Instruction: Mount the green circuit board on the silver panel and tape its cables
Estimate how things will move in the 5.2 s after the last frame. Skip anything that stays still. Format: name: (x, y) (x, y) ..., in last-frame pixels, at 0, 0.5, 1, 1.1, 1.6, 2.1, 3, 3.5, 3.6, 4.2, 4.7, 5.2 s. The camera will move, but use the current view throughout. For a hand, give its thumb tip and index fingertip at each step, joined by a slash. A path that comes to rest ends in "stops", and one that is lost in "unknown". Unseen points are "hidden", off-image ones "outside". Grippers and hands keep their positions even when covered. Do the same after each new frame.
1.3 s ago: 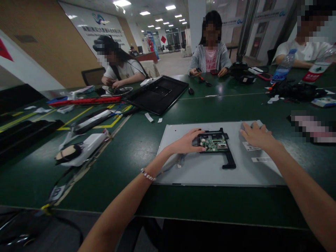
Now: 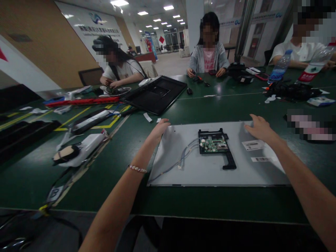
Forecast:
left hand: (171, 124)/(171, 120) (175, 128)/(171, 121) (178, 129)/(171, 120) (178, 129)/(171, 120) (187, 131)/(181, 120) (204, 158)/(207, 129) (157, 120)/(159, 120) (156, 122)/(161, 121) (157, 120)/(161, 120) (212, 132)/(213, 134) (213, 133)/(215, 134) (216, 133)/(219, 134)
right hand: (245, 124)/(250, 114) (241, 134)/(241, 122) (259, 151)/(254, 137) (259, 151)/(254, 137) (242, 150)/(237, 129) (227, 154)/(221, 130) (227, 150)/(223, 128) stops

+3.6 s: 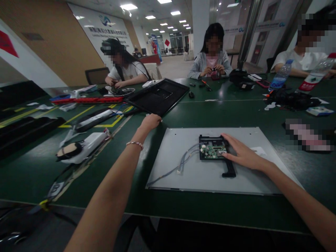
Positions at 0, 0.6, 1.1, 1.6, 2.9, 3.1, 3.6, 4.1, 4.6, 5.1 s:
long grey tape strip: (149, 119) (149, 119) (149, 119) (149, 119) (150, 117) (150, 116) (165, 132) (190, 160) (190, 158) (189, 156)
left hand: (158, 122)/(162, 122) (210, 137)/(212, 139) (212, 137)/(214, 139) (214, 138)/(217, 138) unknown
right hand: (224, 155)/(221, 134) (223, 155)/(222, 133) (223, 155)/(222, 132) (223, 155)/(222, 132) (224, 156)/(223, 132) (223, 155)/(222, 132) (224, 156)/(223, 132) (224, 156)/(222, 133) (225, 156)/(223, 133) (232, 147)/(229, 128)

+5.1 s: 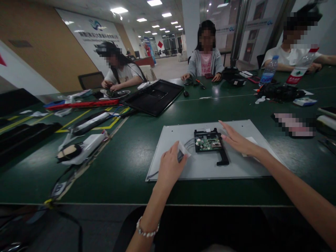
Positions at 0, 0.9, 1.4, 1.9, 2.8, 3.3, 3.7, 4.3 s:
silver panel: (210, 148) (210, 148) (182, 148) (163, 148) (158, 148) stops
green circuit board in black bracket: (208, 142) (208, 142) (181, 142) (160, 141) (152, 141) (147, 134) (151, 132) (147, 133)
short grey tape strip: (208, 130) (208, 130) (184, 130) (166, 130) (158, 130) (152, 125) hidden hidden
long grey tape strip: (184, 149) (180, 148) (157, 149) (134, 147) (128, 148) (123, 143) (123, 141) hidden
left hand: (184, 154)/(179, 142) (160, 161)/(150, 150) (157, 163)/(144, 153) (158, 163)/(149, 153) (160, 157)/(157, 147) (157, 144)/(153, 138) (150, 128)/(151, 124) (145, 125)/(150, 120)
right hand: (223, 137)/(220, 121) (264, 149)/(266, 133) (225, 169)/(219, 151) (200, 179)/(191, 157) unknown

